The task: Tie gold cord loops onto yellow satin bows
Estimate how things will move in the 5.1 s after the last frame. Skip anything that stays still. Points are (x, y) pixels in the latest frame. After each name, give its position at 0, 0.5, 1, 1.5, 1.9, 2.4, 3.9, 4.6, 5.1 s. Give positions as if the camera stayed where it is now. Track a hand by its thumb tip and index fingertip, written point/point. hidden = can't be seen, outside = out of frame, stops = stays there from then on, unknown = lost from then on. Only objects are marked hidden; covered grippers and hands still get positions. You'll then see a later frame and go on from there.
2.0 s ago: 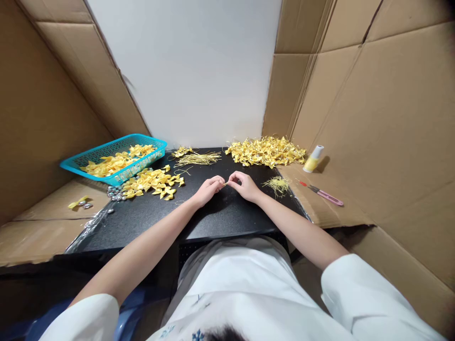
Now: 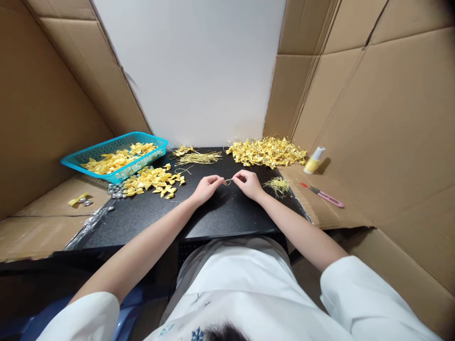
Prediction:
left hand: (226, 180)/(224, 185) (228, 182)/(225, 188) (228, 184)/(225, 189) (222, 186)/(219, 189) (231, 188)/(232, 187) (229, 185)/(225, 190) (229, 183)/(225, 190) stops
right hand: (233, 178)/(233, 183) (223, 196)/(222, 178) (232, 185)/(227, 185) (234, 185)/(230, 183) (230, 188)/(228, 186) (230, 188)/(228, 182) (226, 186)/(224, 181) (233, 187)/(229, 185) (226, 194)/(231, 193)

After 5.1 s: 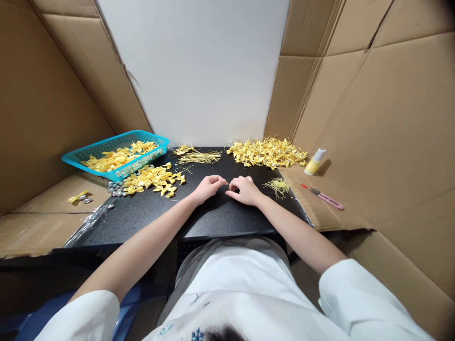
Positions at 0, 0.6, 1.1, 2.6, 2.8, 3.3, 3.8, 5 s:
pink-handled thread snips: (326, 198) (326, 198) (326, 198) (326, 198) (326, 198) (326, 198) (326, 198) (311, 191)
thin gold cord: (228, 185) (228, 185) (228, 185) (199, 186) (201, 186) (201, 186) (201, 186) (227, 192)
left hand: (228, 181)/(225, 186) (227, 181)/(225, 186) (227, 181)/(224, 186) (229, 186)/(234, 178) (231, 187)/(234, 179) (229, 187)/(217, 192) (230, 182)/(221, 191) (286, 181)/(281, 189)
right hand: (226, 194)/(231, 193) (224, 195)/(228, 188) (231, 184)/(229, 191) (231, 187)/(233, 192) (231, 186)/(233, 190) (231, 187)/(234, 192) (232, 183)/(232, 187) (308, 181)/(306, 192)

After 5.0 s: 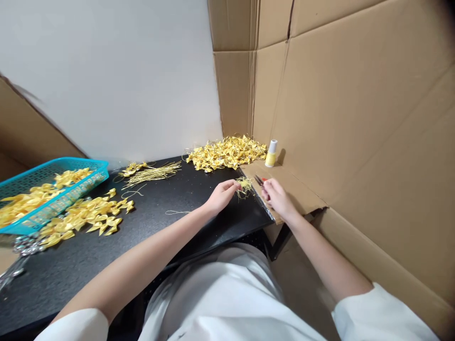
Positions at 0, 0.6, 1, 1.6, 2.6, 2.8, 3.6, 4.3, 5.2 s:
pink-handled thread snips: (265, 189) (251, 190) (251, 189) (285, 181) (279, 189) stops
thin gold cord: (179, 212) (178, 212) (178, 211) (199, 200) (171, 193) (177, 209) (190, 214) (188, 237) (195, 215)
yellow satin bow: hidden hidden hidden hidden hidden hidden (112, 232) (178, 221) (173, 226)
left hand: (241, 184)/(240, 192) (244, 183)/(245, 190) (245, 182)/(246, 190) (227, 162)/(227, 167) (121, 192)/(126, 202) (139, 228)/(141, 238) (124, 233)/(121, 230) (175, 225)/(181, 225) (168, 231)/(171, 223)
right hand: (263, 179)/(265, 189) (248, 180)/(248, 192) (249, 181)/(250, 192) (276, 180)/(276, 181) (219, 159)/(215, 161) (210, 157)/(209, 167) (177, 170)/(179, 172) (176, 224)/(178, 235) (183, 233)/(186, 245)

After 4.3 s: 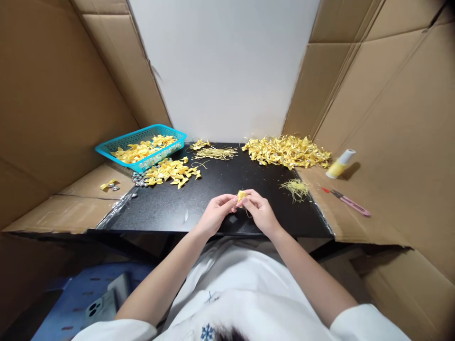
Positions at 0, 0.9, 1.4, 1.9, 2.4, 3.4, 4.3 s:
thin gold cord: (248, 214) (255, 197) (254, 197) (254, 197) (254, 196) (250, 195) (250, 195)
yellow satin bow: (241, 197) (237, 200) (238, 204) (237, 204) stops
left hand: (240, 199)/(240, 202) (234, 203)/(234, 197) (234, 209)/(236, 200) (234, 209)/(236, 201) (234, 209)/(236, 200) (236, 212)/(240, 203) (236, 212)/(240, 204)
right hand: (242, 199)/(238, 209) (243, 209)/(243, 220) (242, 211)/(244, 223) (242, 212)/(246, 225) (242, 211)/(247, 225) (242, 212)/(241, 224) (243, 213)/(249, 227)

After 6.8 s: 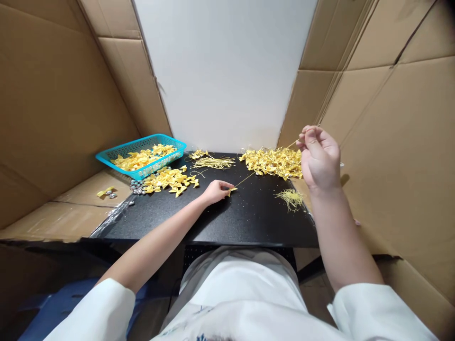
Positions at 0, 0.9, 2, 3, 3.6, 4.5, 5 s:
thin gold cord: (262, 168) (251, 202) (252, 201) (241, 196) (242, 198) (234, 172) (239, 195)
left hand: (230, 195)/(234, 189) (149, 182)/(147, 176) (124, 193)/(118, 197) (238, 178)/(238, 179) (241, 184)/(240, 185) (236, 123)/(231, 128) (250, 180)/(245, 182)
right hand: (309, 129)/(302, 133) (252, 173)/(254, 172) (252, 174)/(253, 173) (240, 185)/(241, 189) (236, 184)/(237, 179) (236, 190)/(237, 187) (250, 175)/(250, 173)

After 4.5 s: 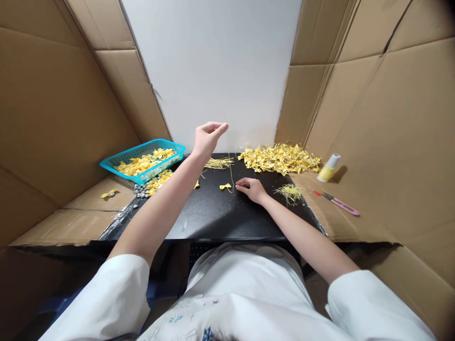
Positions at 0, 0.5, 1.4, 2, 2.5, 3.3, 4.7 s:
thin gold cord: (231, 170) (238, 193) (238, 194) (238, 195) (241, 194) (253, 174) (243, 192)
yellow satin bow: (225, 187) (225, 187) hidden hidden hidden hidden (240, 181)
left hand: (229, 123)/(225, 128) (247, 178)/(243, 180) (245, 182)/(239, 183) (244, 183)/(239, 175) (245, 185)/(242, 185) (230, 187)/(230, 186) (239, 185)/(235, 186)
right hand: (235, 188)/(236, 186) (247, 172)/(247, 170) (242, 178)/(243, 177) (240, 181)/(239, 179) (247, 168)/(247, 172) (293, 147)/(297, 146) (239, 180)/(243, 186)

